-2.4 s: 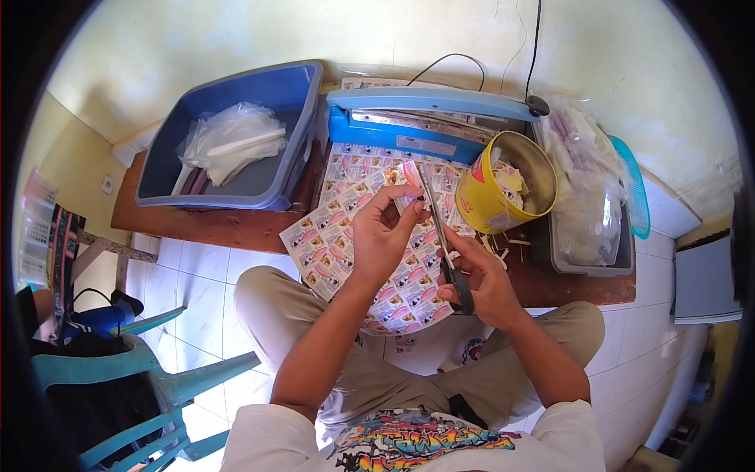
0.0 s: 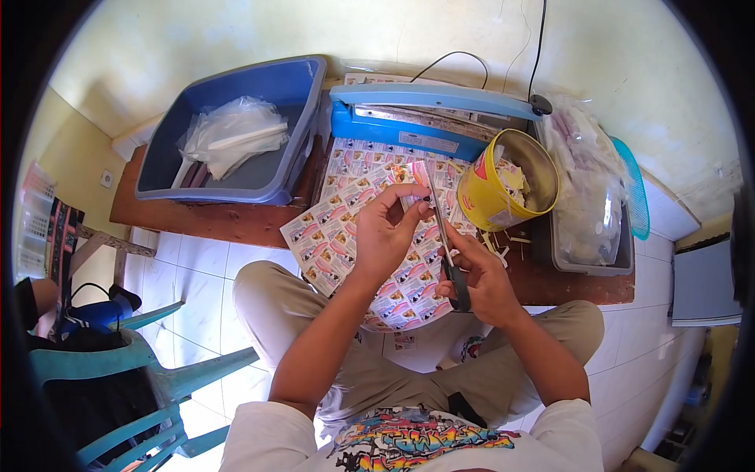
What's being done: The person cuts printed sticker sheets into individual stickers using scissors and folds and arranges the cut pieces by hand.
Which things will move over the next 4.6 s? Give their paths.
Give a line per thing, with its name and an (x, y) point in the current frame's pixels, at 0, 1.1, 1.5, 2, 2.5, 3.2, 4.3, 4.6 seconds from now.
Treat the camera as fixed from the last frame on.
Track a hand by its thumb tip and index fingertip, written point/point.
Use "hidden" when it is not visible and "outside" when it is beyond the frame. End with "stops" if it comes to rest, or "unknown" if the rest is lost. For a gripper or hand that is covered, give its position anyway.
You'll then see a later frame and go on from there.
small cut sticker piece: hidden (420, 189) (423, 191) (428, 193) (430, 193) (434, 195) stops
right hand: (432, 294)/(443, 223) (432, 289)/(444, 219) (433, 288)/(445, 219) (435, 285)/(447, 216) (434, 284)/(448, 215) (432, 281)/(449, 214) stops

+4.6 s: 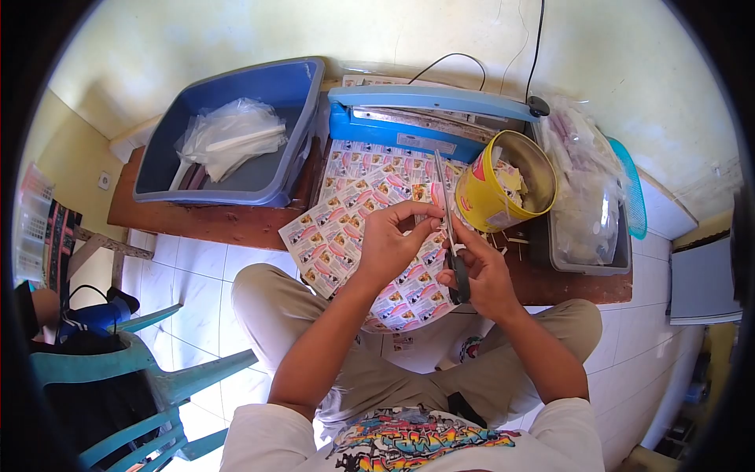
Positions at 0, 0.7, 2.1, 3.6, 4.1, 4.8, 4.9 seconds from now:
black-handled scissors: (452, 237) (444, 243) (442, 260) stops
small cut sticker piece: (436, 198) (414, 200) (517, 197) (533, 184) hidden hidden hidden
left hand: (435, 223)/(439, 215) (427, 211)/(423, 183) (509, 218)/(516, 197) (513, 193)/(525, 163) (515, 193)/(527, 168) (467, 206)/(474, 186) (447, 208)/(453, 188)
right hand: (435, 279)/(451, 213) (445, 278)/(443, 230) (530, 205)/(531, 182) (549, 190)/(549, 173) (548, 192)/(553, 173) (495, 221)/(496, 196) (480, 227)/(480, 200)

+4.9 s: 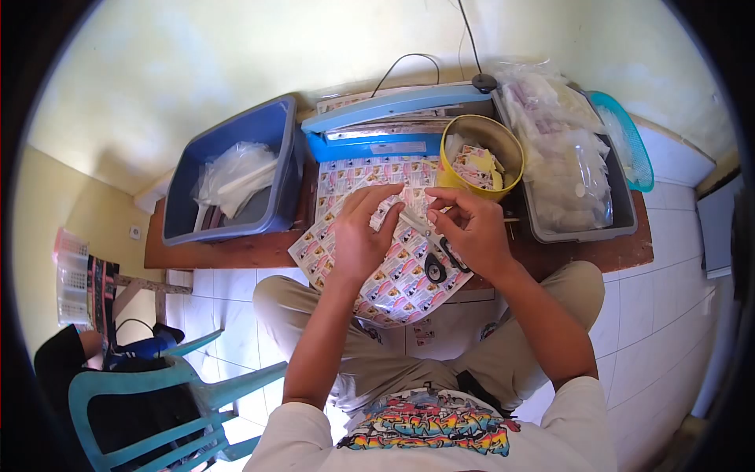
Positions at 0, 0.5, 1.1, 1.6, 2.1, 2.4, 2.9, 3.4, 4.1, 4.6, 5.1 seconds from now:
long printed sticker strip: hidden hidden hidden (352, 218) (356, 220) (365, 224) (364, 235) (354, 234) (353, 228) (358, 226) (355, 220)
left hand: (399, 206)/(397, 187) (367, 218)/(358, 201) (379, 230)/(355, 204) (370, 230)/(351, 203) (359, 236)/(349, 215) (363, 244)/(356, 221) (371, 245)/(366, 226) (374, 249)/(358, 222) (367, 242)/(354, 215) (371, 239)/(360, 212) (369, 235)/(360, 209)
right hand: (433, 216)/(430, 191) (393, 227)/(388, 204) (390, 227)/(384, 204) (387, 226)/(384, 203) (394, 228)/(390, 202) (403, 232)/(401, 206) (407, 222)/(403, 206) (407, 212)/(401, 198) (417, 236)/(418, 216) (434, 269)/(428, 233) (434, 265)/(427, 223)

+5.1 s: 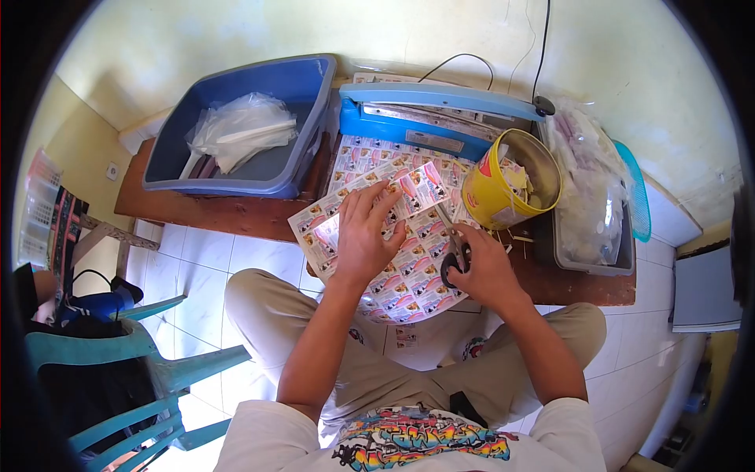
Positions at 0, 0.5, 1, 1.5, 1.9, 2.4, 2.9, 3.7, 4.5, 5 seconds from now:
left hand: (397, 224)/(398, 193) (392, 212)/(393, 187) (406, 219)/(411, 195) (407, 223)/(411, 198) (407, 224)/(412, 199) (405, 224)/(409, 200) (407, 226)/(412, 202) (411, 228)/(410, 194) stops
right hand: (456, 268)/(459, 225) (447, 291)/(459, 237) (440, 284)/(448, 223) stops

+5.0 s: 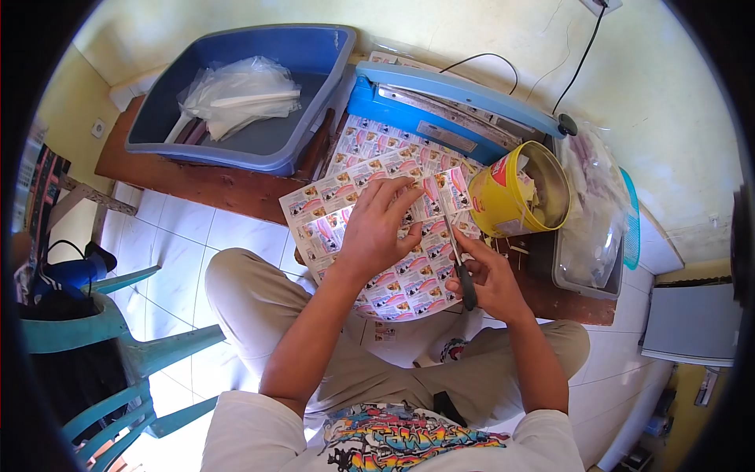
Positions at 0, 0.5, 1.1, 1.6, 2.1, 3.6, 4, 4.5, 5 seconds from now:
long printed sticker strip: (394, 206) (393, 207) (391, 210) (380, 217) (378, 217) (338, 226) (345, 229) stops
left hand: (412, 224)/(421, 192) (412, 222)/(409, 213) (412, 223)/(409, 216) (413, 226)/(413, 219) (412, 226)/(412, 218) (383, 200)/(376, 182) (383, 199)/(375, 175) (398, 212)/(399, 184) (405, 208)/(403, 199)
right hand: (444, 288)/(453, 226) (443, 288)/(452, 225) (443, 287)/(452, 225) (443, 285)/(453, 223) (443, 284)/(452, 223) (453, 274)/(457, 230) (447, 274)/(454, 232) (449, 265)/(459, 229) (446, 256)/(449, 231)

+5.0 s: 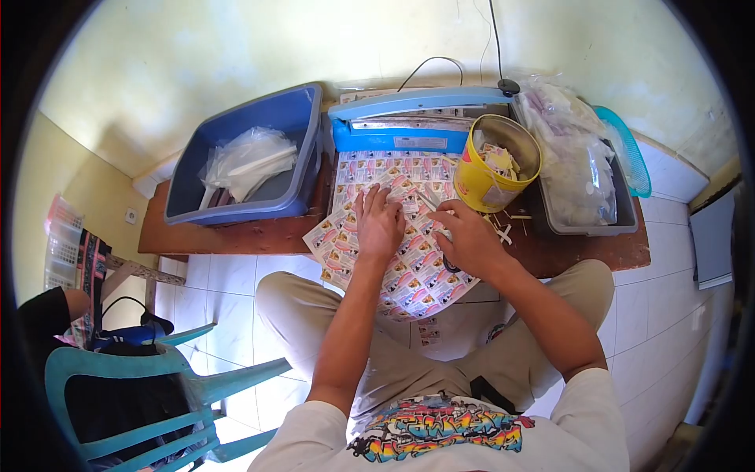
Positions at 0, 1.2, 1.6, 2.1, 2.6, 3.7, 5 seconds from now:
small cut sticker piece: hidden (432, 210) (429, 212) (430, 207) (429, 202) (422, 199) (405, 194)
left hand: (401, 212)/(397, 205) (418, 226)/(417, 213) (423, 226)/(417, 210) (425, 224)/(425, 213) (423, 217)/(423, 209) (426, 216)/(423, 210) (414, 206)/(405, 201)
right hand: (440, 237)/(435, 215) (447, 219)/(447, 200) (440, 221)/(440, 201) (443, 221)/(440, 204) (446, 216)/(443, 201) (466, 247)/(466, 210) (437, 273)/(433, 216)

